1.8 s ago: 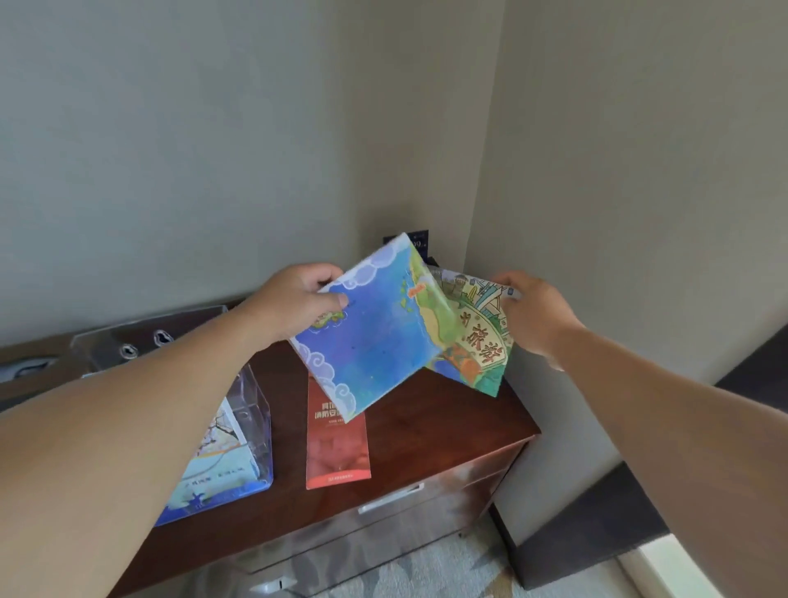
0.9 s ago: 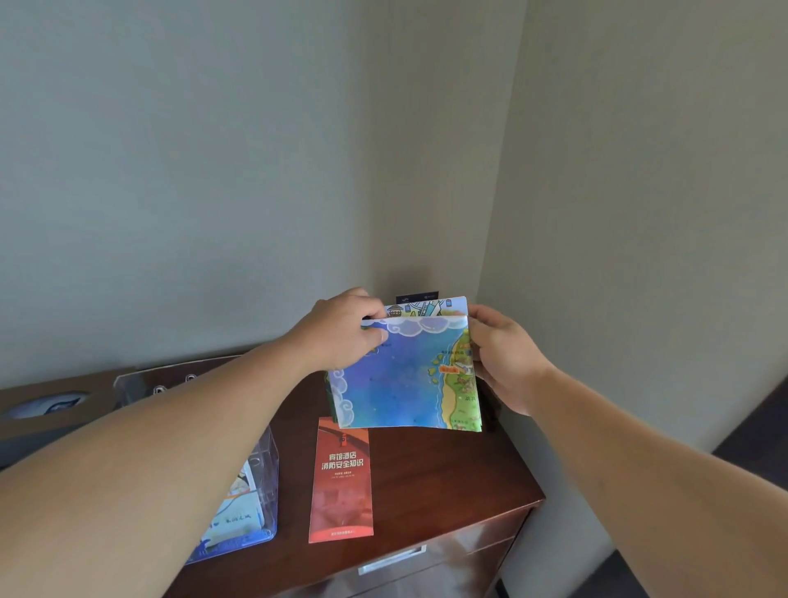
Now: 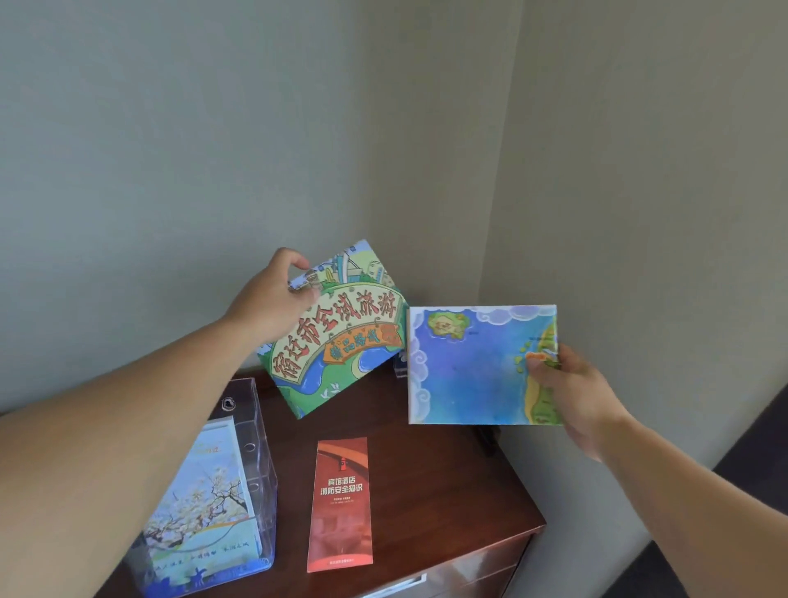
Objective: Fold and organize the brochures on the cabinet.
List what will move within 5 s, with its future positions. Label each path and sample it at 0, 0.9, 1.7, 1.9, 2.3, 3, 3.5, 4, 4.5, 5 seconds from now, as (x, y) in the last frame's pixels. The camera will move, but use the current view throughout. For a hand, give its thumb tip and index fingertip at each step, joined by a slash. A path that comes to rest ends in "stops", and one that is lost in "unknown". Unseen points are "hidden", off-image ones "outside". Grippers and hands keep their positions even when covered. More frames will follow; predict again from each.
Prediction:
blue folded map with cloud border: (484, 365) (479, 376) (489, 373) (486, 373) (489, 370) (492, 361) (502, 338) (484, 346) (451, 381) hidden
green cartoon tourist map: (335, 329) (342, 316) (353, 311) (355, 312) (356, 311) (354, 306) (363, 317) (393, 335) (415, 347) (429, 349)
left hand: (318, 284)/(307, 271) (311, 274)/(307, 265) (314, 272)/(310, 265) (315, 273)/(313, 266) (308, 276)/(312, 270) (306, 279)/(309, 272) (319, 291)/(326, 285) (357, 286)/(364, 281) (405, 283)/(415, 281) (415, 289)/(419, 284)
right hand: (525, 361)/(514, 350) (521, 368)/(509, 356) (529, 365)/(516, 352) (526, 363)/(515, 350) (530, 361)/(517, 349) (534, 353)/(521, 340) (543, 341)/(533, 329) (523, 335)/(514, 325) (494, 337)/(469, 327) (491, 309)/(469, 322)

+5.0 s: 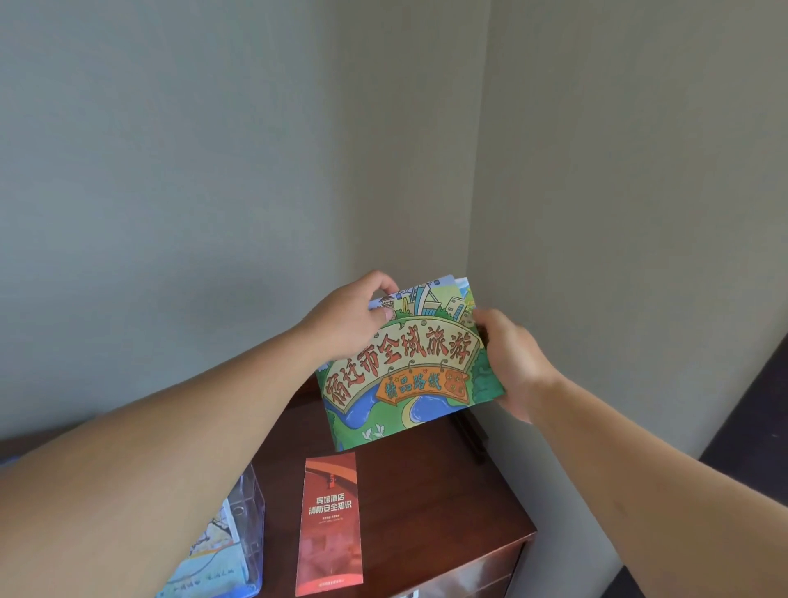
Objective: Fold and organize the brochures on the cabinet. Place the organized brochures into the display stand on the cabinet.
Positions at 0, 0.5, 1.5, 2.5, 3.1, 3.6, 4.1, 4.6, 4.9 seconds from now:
green cartoon tourist map: (408, 363) (427, 336) (425, 492) (429, 507) (427, 510) (423, 505) (292, 457) (151, 472) (187, 451)
left hand: (391, 302)/(395, 297) (364, 286)/(342, 288) (385, 496)/(390, 475) (434, 493)/(423, 462) (408, 479)/(395, 459) (382, 468)/(383, 458) (225, 440)/(217, 425) (25, 477)/(18, 464) (71, 503)/(67, 493)
right hand: (467, 319)/(446, 333) (478, 333)/(471, 323) (468, 488)/(458, 473) (443, 498)/(443, 463) (442, 487)/(446, 455) (438, 474)/(445, 428) (265, 412)/(277, 411) (103, 433)/(125, 410) (154, 401)/(123, 400)

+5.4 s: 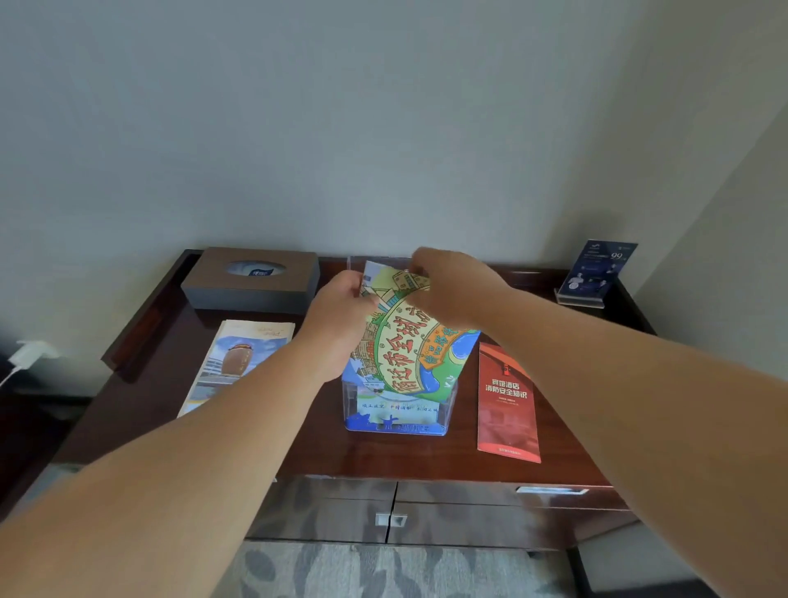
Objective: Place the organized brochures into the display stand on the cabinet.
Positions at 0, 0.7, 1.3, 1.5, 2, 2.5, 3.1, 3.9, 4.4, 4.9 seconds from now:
green cartoon tourist map: (410, 335) (406, 343) (400, 377) (398, 376) stops
red fire safety leaflet: (507, 399) (507, 399) (507, 399) (507, 399) (507, 399) (508, 400) (509, 403) (523, 339) (410, 297) (402, 343)
left hand: (372, 298)/(382, 290) (367, 288)/(381, 278) (368, 323)/(376, 320) (359, 331)/(371, 323) (473, 337)/(483, 321) (505, 399)/(493, 382) (488, 396)/(486, 398) (510, 342)/(509, 338) (386, 300)/(397, 294) (368, 340)/(371, 345)
right hand: (413, 288)/(410, 270) (423, 299)/(421, 295) (433, 334)/(423, 326) (434, 331)/(423, 323) (495, 323)/(493, 316) (546, 394)/(538, 401) (545, 396)/(535, 404) (554, 336)/(555, 336) (449, 291)/(446, 295) (447, 330)/(443, 341)

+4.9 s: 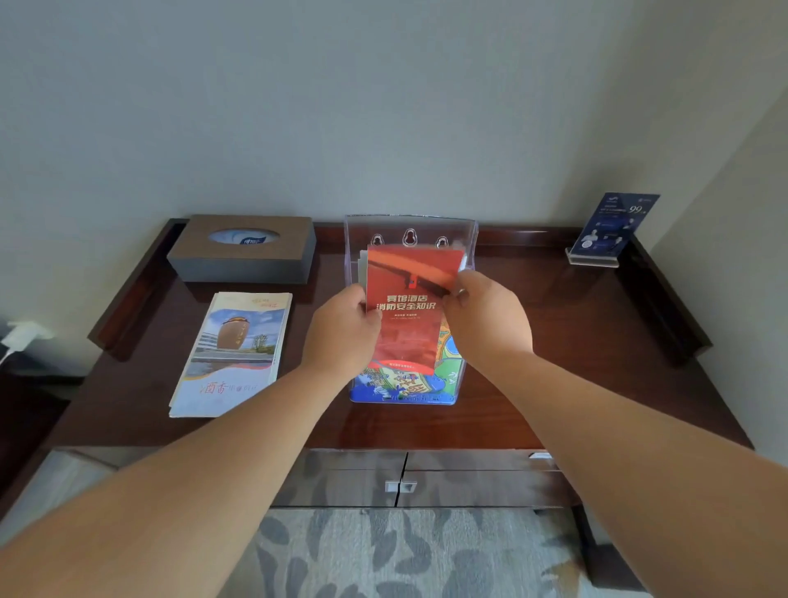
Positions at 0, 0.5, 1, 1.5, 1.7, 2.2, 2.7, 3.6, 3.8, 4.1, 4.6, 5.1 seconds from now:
red fire safety leaflet: (409, 309) (401, 295) (410, 315) (405, 335) stops
brochure with brown jar picture: (233, 351) (233, 351) (233, 351) (233, 351) (233, 351) (233, 351) (233, 351) (236, 353) (241, 352) (240, 353) (254, 354) (242, 283)
left hand: (372, 307)/(375, 312) (369, 300)/(372, 300) (376, 311)/(373, 319) (366, 308)/(360, 319) (368, 309)/(361, 320) (354, 307)/(345, 318) (161, 334)/(165, 342) (200, 349)/(190, 357) (208, 342)/(193, 350) (211, 345)/(195, 343) (216, 346)/(203, 339) (192, 296)/(199, 288)
right hand: (459, 293)/(454, 305) (438, 299)/(454, 311) (436, 341)/(434, 351) (440, 309)/(444, 313) (447, 311)/(445, 312) (436, 323)/(441, 338) (270, 332)/(275, 336) (250, 360)/(248, 363) (251, 360)/(253, 363) (249, 359)/(260, 362) (262, 361)/(265, 370) (268, 292)/(265, 288)

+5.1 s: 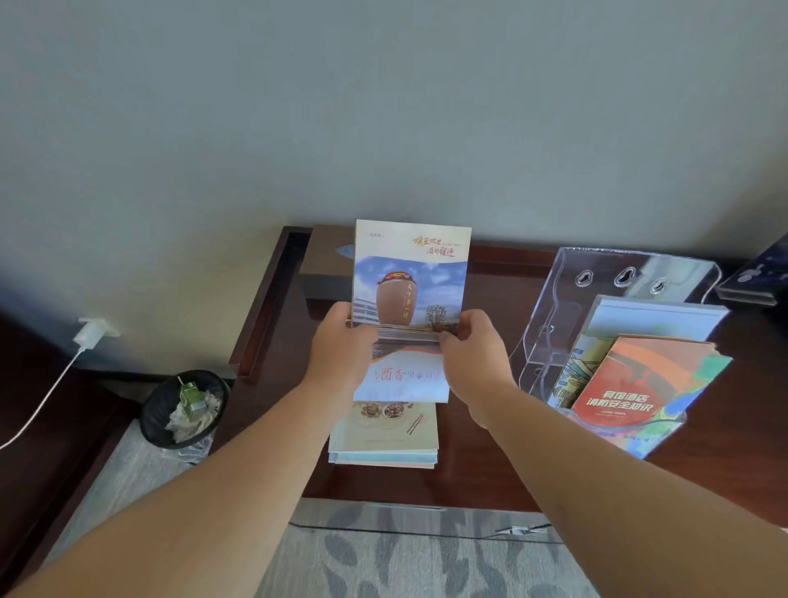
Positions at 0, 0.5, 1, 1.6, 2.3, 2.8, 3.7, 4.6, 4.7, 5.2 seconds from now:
brochure with brown jar picture: (406, 314) (416, 302) (673, 138) (675, 270) (648, 301) (668, 284) stops
cream food guide booklet: (387, 419) (387, 419) (387, 419) (387, 419) (387, 419) (387, 419) (386, 382) (720, 66) (712, 109) (636, 225)
left hand: (370, 332)/(374, 322) (370, 304)/(386, 289) (592, 147)/(594, 138) (613, 260)/(631, 249) (581, 271)/(591, 270) (446, 244)/(449, 247) (351, 362)/(339, 360) (686, 64)/(691, 31) (680, 108)/(694, 75) (595, 231)/(607, 216)
right hand: (446, 329)/(444, 325) (467, 305)/(461, 300) (738, 138)/(734, 143) (735, 250)/(718, 239) (719, 290)/(692, 283) (627, 219)/(619, 162) (413, 382)/(411, 388) (787, 89)/outside outside (724, 221)/(714, 236)

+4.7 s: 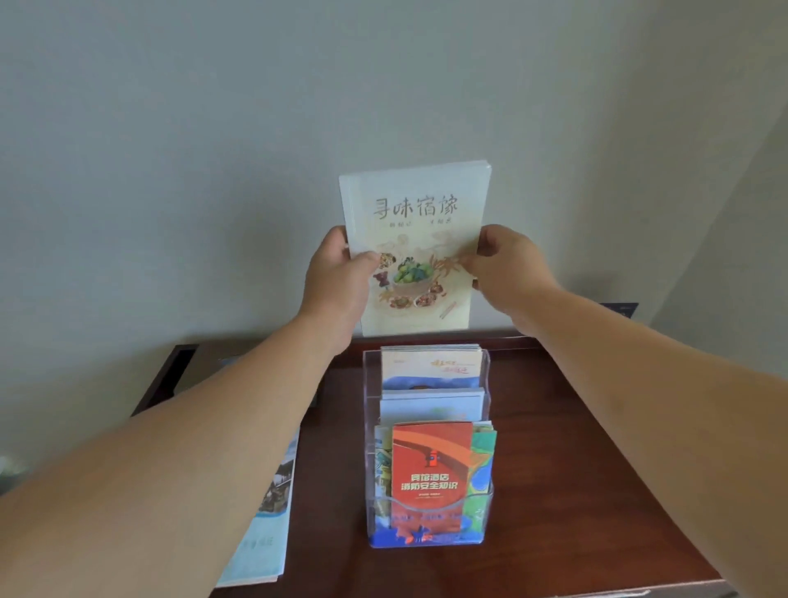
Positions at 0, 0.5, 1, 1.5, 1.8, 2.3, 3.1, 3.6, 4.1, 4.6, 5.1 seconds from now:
cream food guide booklet: (415, 252) (429, 324) (431, 334) (426, 334) (439, 327) stops
light blue brochure with horse statue: (268, 508) (268, 508) (268, 508) (268, 508) (268, 508) (232, 498) (231, 501) (222, 460) (349, 295) (452, 341) (440, 374)
left hand: (375, 258)/(377, 238) (379, 336)/(391, 322) (374, 332)/(383, 332) (369, 328)/(377, 330) (283, 351)/(295, 353) (218, 483)/(208, 477) (217, 469)/(215, 477) (216, 425)/(230, 429) (338, 275)/(340, 274) (399, 323)/(376, 339) (382, 358)/(375, 359)
right hand: (463, 257)/(456, 255) (470, 319)/(471, 330) (482, 330)/(478, 324) (481, 324)/(477, 301) (348, 318)/(336, 278) (269, 483)/(283, 481) (279, 477)/(287, 479) (289, 420)/(286, 419) (424, 260)/(426, 258) (474, 326)/(475, 322) (471, 360)/(486, 354)

